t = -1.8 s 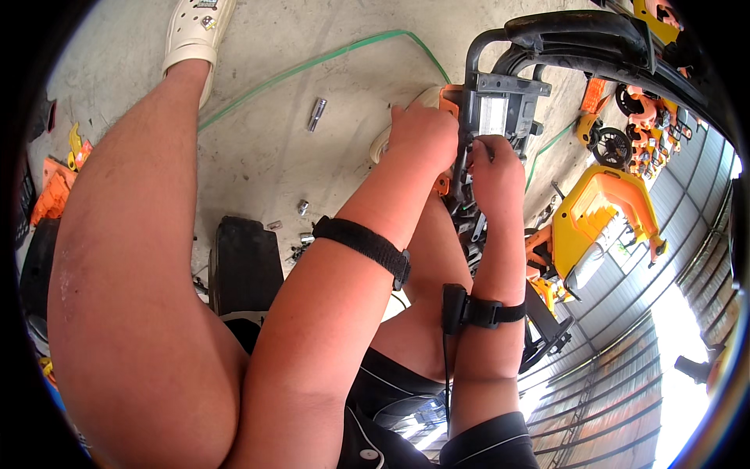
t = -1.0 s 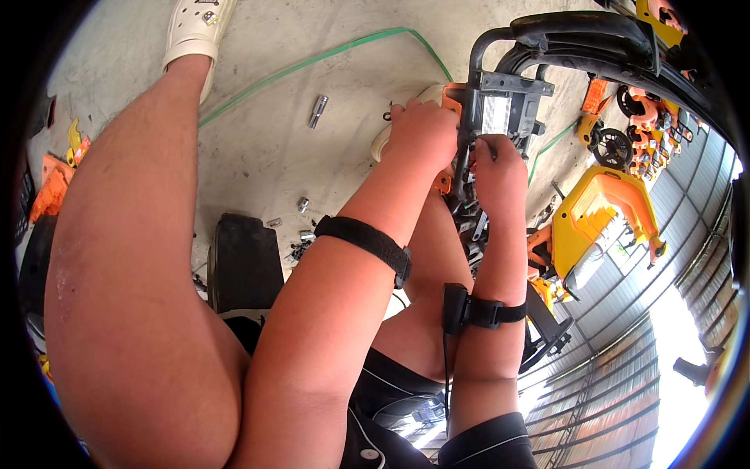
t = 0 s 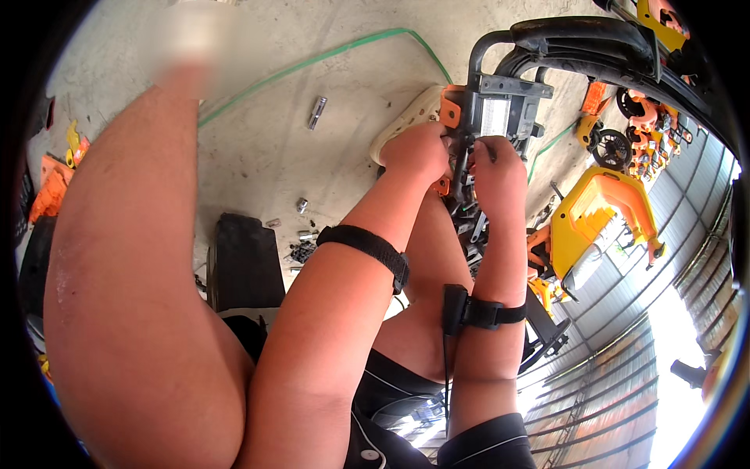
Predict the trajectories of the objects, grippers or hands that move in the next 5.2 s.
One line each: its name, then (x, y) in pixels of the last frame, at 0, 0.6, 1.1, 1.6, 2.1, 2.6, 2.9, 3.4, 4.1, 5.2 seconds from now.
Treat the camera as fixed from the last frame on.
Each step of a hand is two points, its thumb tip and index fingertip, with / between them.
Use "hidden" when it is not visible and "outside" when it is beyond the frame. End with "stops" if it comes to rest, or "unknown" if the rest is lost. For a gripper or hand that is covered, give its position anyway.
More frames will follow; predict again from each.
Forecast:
small metal ring wrench: (389, 121) (389, 110) (386, 124) (383, 138) (384, 134) (386, 130) (386, 127) (386, 131) (385, 135) (387, 126)

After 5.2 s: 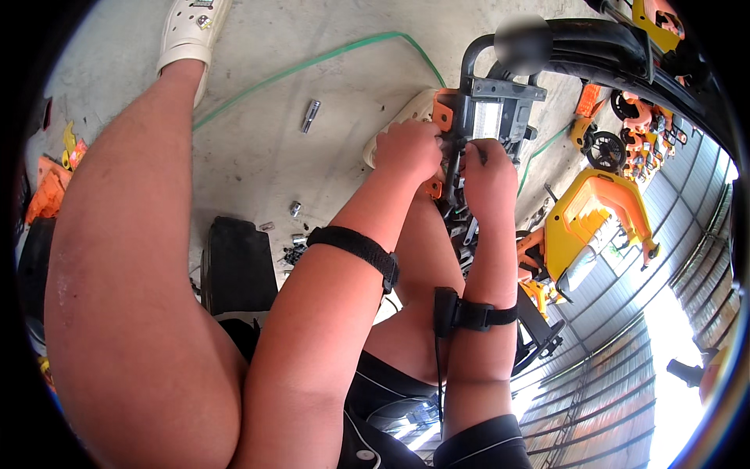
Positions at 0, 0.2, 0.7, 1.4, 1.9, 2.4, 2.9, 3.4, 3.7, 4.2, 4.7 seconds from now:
small metal ring wrench: (380, 129) (380, 127) hidden hidden (384, 122) (381, 138) (375, 139) (369, 140) (371, 135) (383, 124) hidden

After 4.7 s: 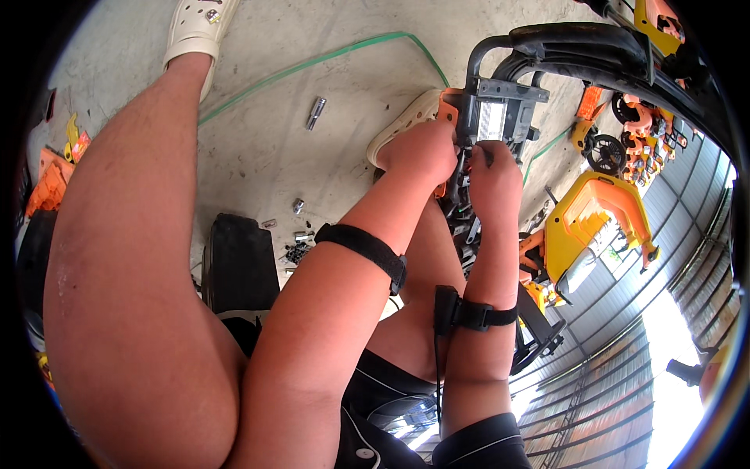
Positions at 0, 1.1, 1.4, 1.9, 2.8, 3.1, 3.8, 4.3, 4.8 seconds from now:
small metal ring wrench: hidden (391, 128) hidden hidden (389, 124) (398, 107) hidden hidden (393, 122)
left hand: (449, 152)/(446, 147) (447, 142)/(449, 142) (449, 150)/(444, 146) (455, 156)/(448, 153) (446, 140)/(445, 139) (441, 135)/(444, 134) (453, 152)/(447, 152) (443, 148)/(443, 144) (441, 141)/(443, 139)

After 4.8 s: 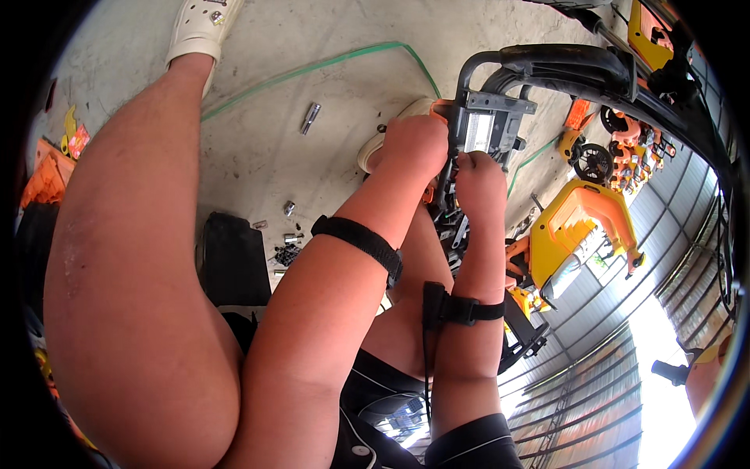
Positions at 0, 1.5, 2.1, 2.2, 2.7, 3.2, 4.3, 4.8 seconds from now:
small metal ring wrench: (384, 129) hidden (386, 126) (387, 123) (393, 115) (391, 114) (376, 145) hidden
left hand: (430, 149)/(432, 147) (433, 157)/(431, 155) (432, 148)/(432, 152) (431, 149)/(431, 149) (432, 144)/(432, 144) (431, 144)/(432, 144) (436, 155)/(421, 156) (429, 146)/(412, 155)

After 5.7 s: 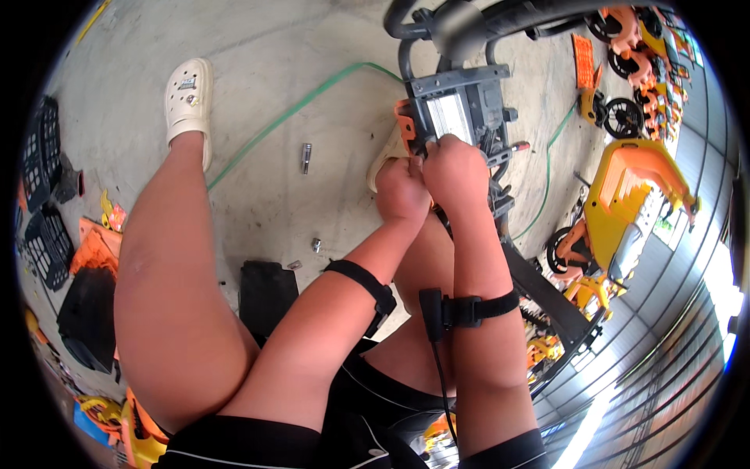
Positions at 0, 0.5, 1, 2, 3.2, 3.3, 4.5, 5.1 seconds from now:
left hand: (415, 158)/(413, 175) (417, 157)/(414, 162) (413, 156)/(410, 162) (407, 161)/(405, 162) (410, 158)/(407, 168) (411, 158)/(408, 169) (423, 161)/(423, 161) (414, 161)/(412, 163)
right hand: (425, 154)/(440, 157) (435, 151)/(446, 156) (444, 154)/(451, 156) (438, 178)/(481, 154) (432, 148)/(446, 163) (433, 148)/(447, 163) (440, 149)/(450, 163) (443, 148)/(453, 157)

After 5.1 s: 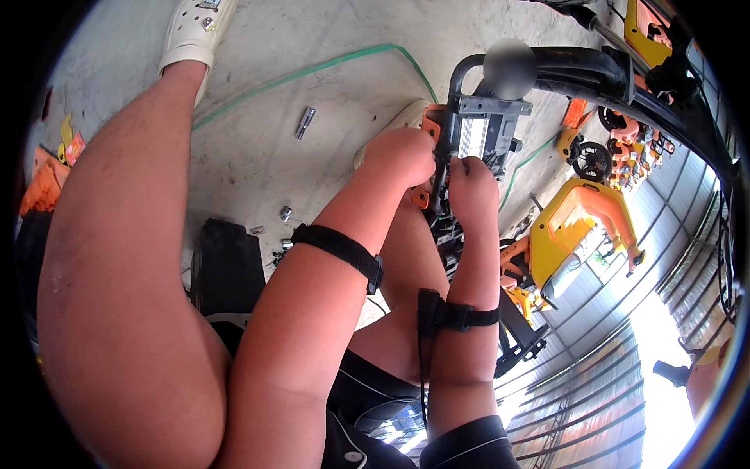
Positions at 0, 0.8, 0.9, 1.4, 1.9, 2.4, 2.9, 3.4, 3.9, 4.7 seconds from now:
right hand: (456, 159)/(458, 168) (455, 158)/(457, 167) (455, 158)/(456, 167) (455, 158)/(456, 166) (455, 158)/(456, 167) (455, 157)/(455, 166) (454, 156)/(455, 165) (450, 160)/(467, 155) (465, 159)/(468, 164) (458, 158)/(461, 169)

